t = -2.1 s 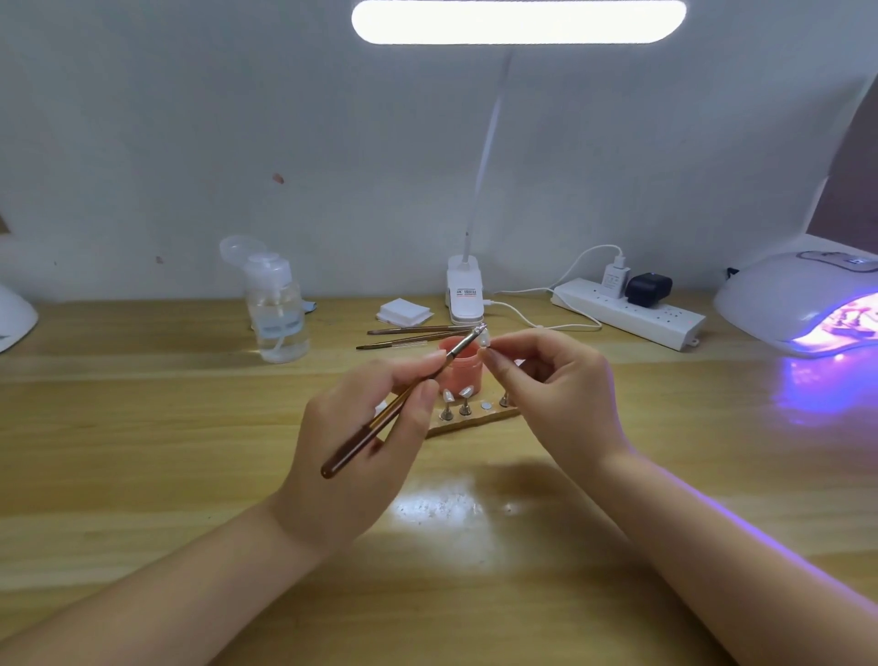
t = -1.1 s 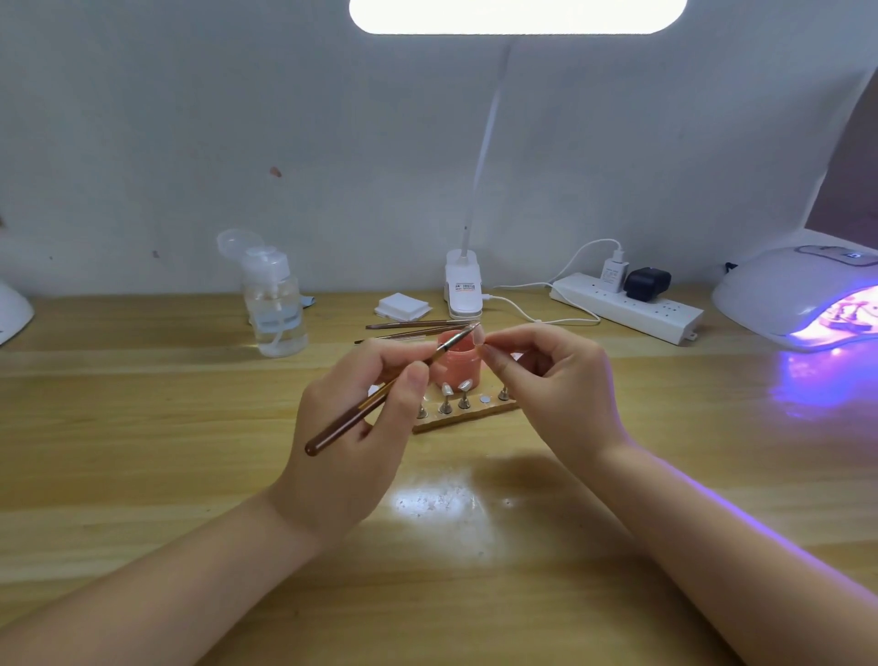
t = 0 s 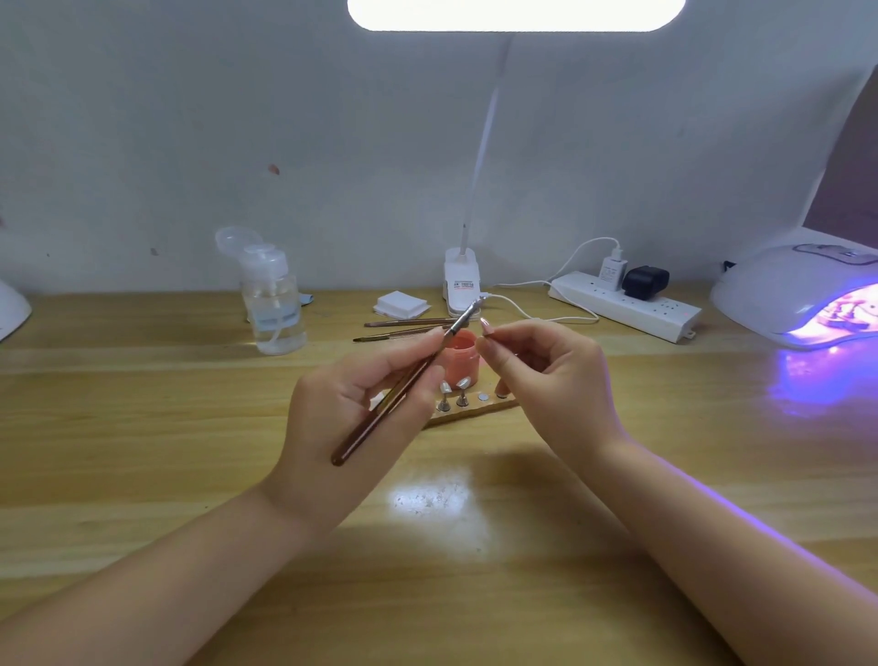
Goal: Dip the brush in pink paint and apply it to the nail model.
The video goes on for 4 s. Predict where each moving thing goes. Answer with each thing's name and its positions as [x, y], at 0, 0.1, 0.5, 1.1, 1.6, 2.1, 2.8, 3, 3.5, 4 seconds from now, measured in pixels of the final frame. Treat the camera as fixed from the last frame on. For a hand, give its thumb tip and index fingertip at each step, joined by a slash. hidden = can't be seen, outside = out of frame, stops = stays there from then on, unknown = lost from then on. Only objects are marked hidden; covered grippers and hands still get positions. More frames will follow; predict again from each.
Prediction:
brown-handled nail brush: [406, 383] [401, 378] [398, 388] [384, 404] [388, 404] [377, 396] [380, 402] [381, 381] [384, 385] [382, 396]
left hand: [441, 368]/[454, 320] [432, 358]/[445, 322] [437, 364]/[450, 350] [426, 376]/[442, 371] [425, 375]/[446, 370] [412, 363]/[431, 357] [417, 374]/[437, 373] [421, 351]/[432, 348] [415, 357]/[435, 355] [423, 368]/[440, 363]

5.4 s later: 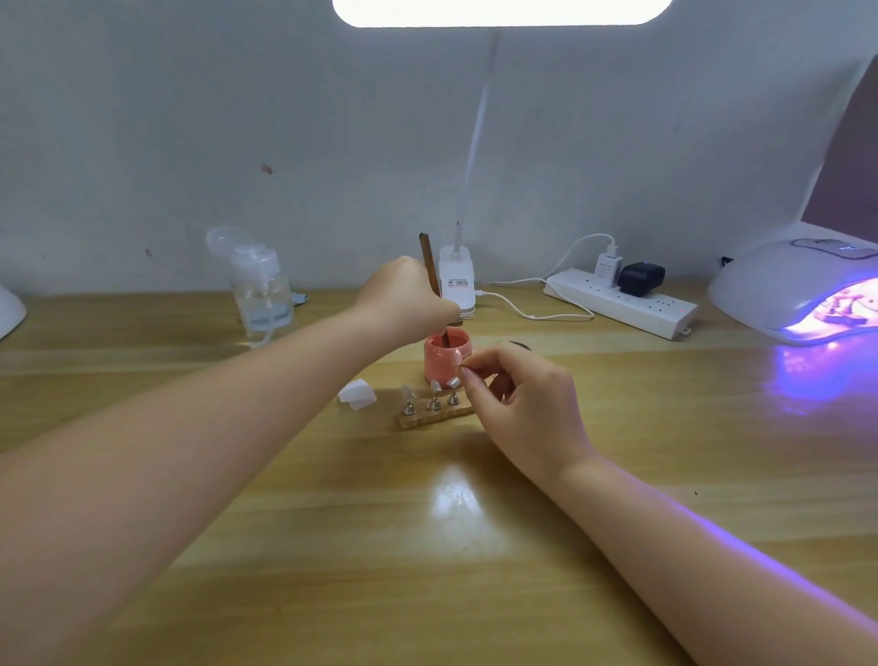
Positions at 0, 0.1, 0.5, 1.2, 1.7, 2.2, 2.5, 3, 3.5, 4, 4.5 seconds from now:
brown-handled nail brush: [434, 283] [431, 288] [384, 288] [347, 319] [384, 407] [384, 417] [385, 405] [385, 409] [376, 421] [380, 414] [381, 421]
nail tip on metal stand: [458, 361] [459, 361] [459, 360] [465, 353] [462, 340] stops
left hand: [437, 309]/[433, 315] [436, 313]/[432, 327] [393, 293]/[400, 299] [378, 305]/[390, 301] [415, 385]/[433, 354] [410, 390]/[433, 372] [417, 383]/[432, 358] [416, 387]/[436, 367] [410, 393]/[431, 382] [410, 391]/[433, 377] [411, 398]/[433, 386]
right hand: [468, 372]/[465, 373] [468, 371]/[467, 372] [466, 372]/[466, 371] [470, 368]/[467, 367] [465, 354]/[466, 348] [472, 353]/[472, 350] [472, 354]/[472, 350] [468, 356]/[467, 353] [469, 355]/[469, 352] [475, 353]/[474, 350] [476, 352]/[474, 348]

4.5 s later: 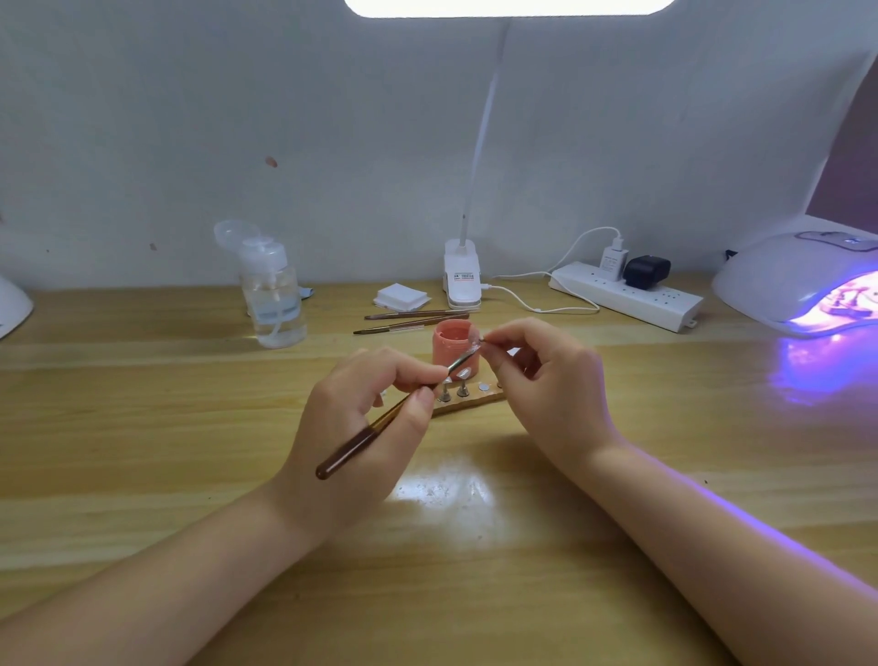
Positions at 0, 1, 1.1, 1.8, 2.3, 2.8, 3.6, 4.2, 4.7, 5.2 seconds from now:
brown-handled nail brush: [397, 411] [376, 389] [381, 384] [377, 403] [394, 397] [392, 402] [348, 383] [363, 392] stops
nail tip on metal stand: [476, 335] [477, 332] [476, 332] [474, 333] [475, 333] [476, 335] [488, 370] [490, 377] hidden hidden
left hand: [426, 387]/[447, 375] [407, 361]/[431, 352] [408, 362]/[433, 349] [410, 376]/[437, 363] [423, 373]/[445, 355] [425, 372]/[443, 362] [370, 360]/[388, 347] [394, 377]/[409, 361] [401, 381]/[413, 357] [392, 367]/[410, 355]
right hand: [486, 344]/[484, 339] [480, 347]/[478, 342] [479, 348]/[477, 342] [476, 346]/[479, 347] [480, 345]/[482, 343] [479, 349]/[480, 347] [490, 369]/[490, 375] [467, 384]/[478, 388] [461, 379]/[467, 387] [474, 373]/[469, 375]

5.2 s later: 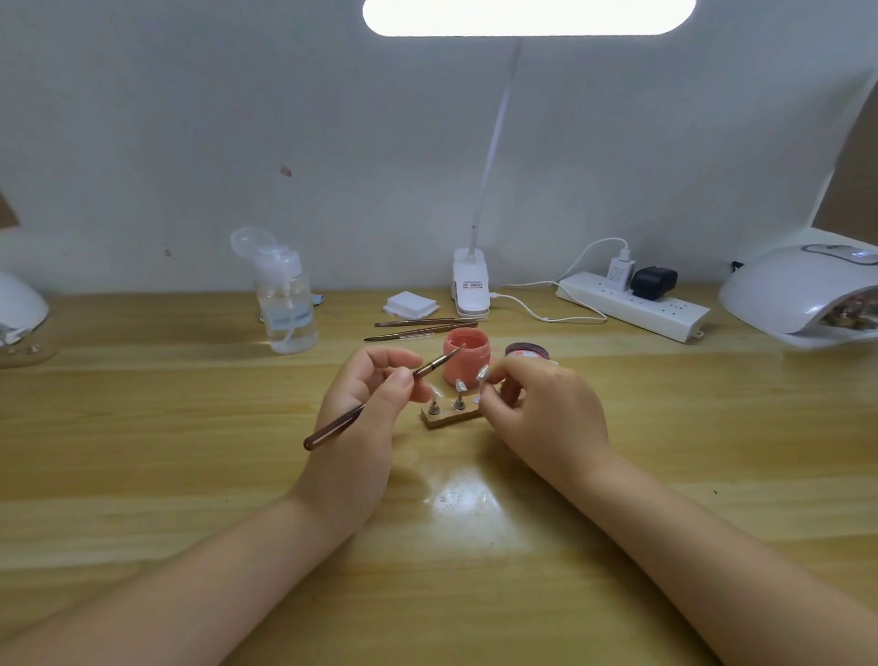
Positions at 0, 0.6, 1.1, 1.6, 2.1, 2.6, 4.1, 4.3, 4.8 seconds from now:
brown-handled nail brush: [379, 398] [386, 325] [453, 271] [451, 293] [400, 287] [380, 306] [409, 413] stops
nail tip on metal stand: [483, 380] [482, 372] [482, 368] [484, 367] [485, 365] [483, 366] [487, 354] stops
left hand: [407, 375]/[425, 364] [413, 313]/[428, 315] [458, 287]/[446, 295] [454, 313]/[452, 320] [408, 289]/[411, 294] [389, 305]/[392, 309] [435, 393]/[454, 371] stops
right hand: [485, 382]/[480, 384] [482, 383]/[480, 383] [481, 382]/[480, 384] [480, 383]/[480, 386] [480, 382]/[479, 385] [479, 383]/[478, 385] [486, 365]/[484, 358] stops

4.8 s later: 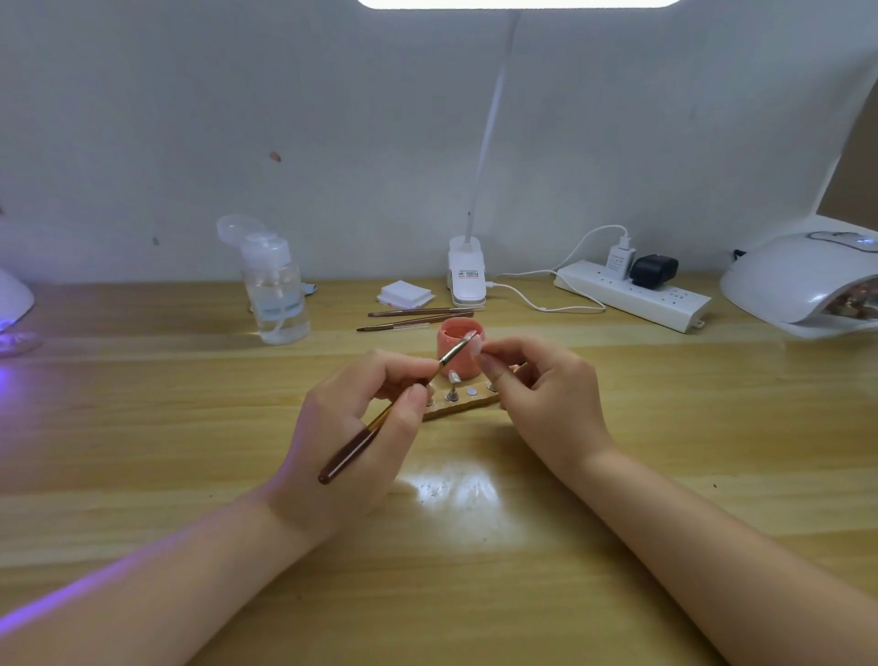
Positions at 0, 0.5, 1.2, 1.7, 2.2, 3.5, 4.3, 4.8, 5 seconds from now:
brown-handled nail brush: [395, 408] [386, 394] [383, 405] [381, 405] [380, 398] [401, 391] [397, 392] [392, 398] [381, 391]
nail tip on metal stand: [475, 346] [493, 328] [485, 330] [486, 327] [487, 328] [477, 329] [480, 329] stops
left hand: [418, 384]/[441, 364] [407, 368]/[436, 354] [410, 375]/[441, 366] [409, 380]/[436, 371] [407, 374]/[434, 371] [427, 371]/[460, 349] [422, 369]/[455, 355] [424, 373]/[448, 362] [404, 362]/[436, 355]
right hand: [479, 357]/[475, 350] [486, 341]/[487, 334] [482, 338]/[482, 329] [481, 334]/[482, 331] stops

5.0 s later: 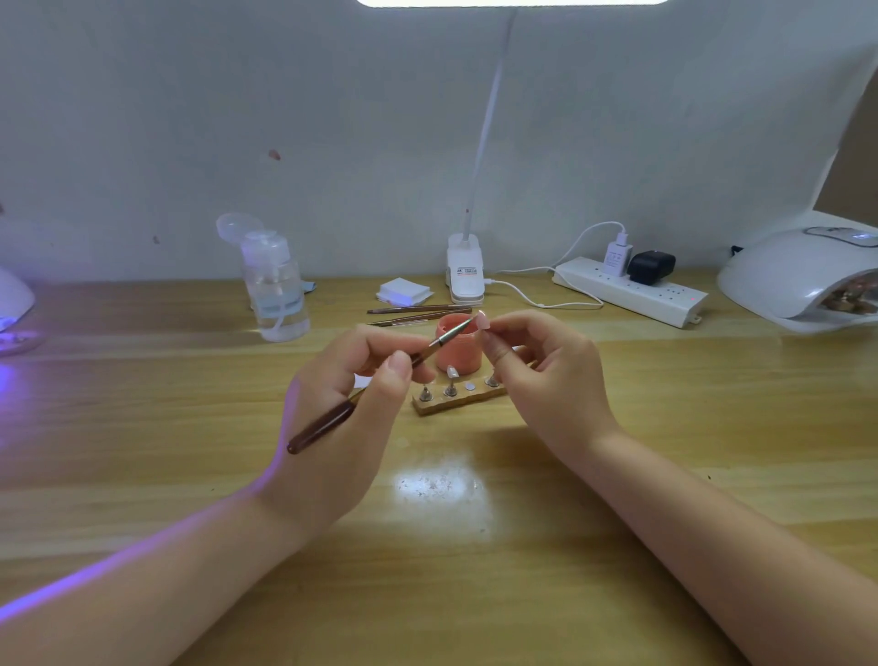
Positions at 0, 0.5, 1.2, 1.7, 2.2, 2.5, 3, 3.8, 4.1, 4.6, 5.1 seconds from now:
brown-handled nail brush: [380, 384] [375, 381] [394, 393] [394, 391] [375, 397] [383, 381] [371, 390] [371, 391] [361, 333] [393, 250] [442, 274]
nail tip on metal stand: [481, 323] [481, 324] [473, 326] [473, 326] [474, 327] [474, 327] [474, 329] [484, 328] [481, 339] [472, 344] [472, 344]
left hand: [402, 356]/[434, 348] [397, 351]/[430, 346] [420, 369]/[448, 352] [425, 364]/[449, 352] [403, 366]/[434, 362] [412, 353]/[438, 345] [402, 361]/[428, 358] [395, 366]/[426, 365] [390, 314]/[408, 309] [410, 248]/[414, 266] [448, 302]/[441, 304]
right hand: [477, 330]/[476, 332] [475, 331]/[474, 332] [483, 338]/[479, 331] [477, 339]/[477, 341] [477, 340]/[476, 342] [474, 337]/[474, 341] [477, 337]/[477, 342] [487, 340]/[486, 341] [485, 352]/[483, 351] [476, 356]/[477, 357] [476, 356]/[479, 358]

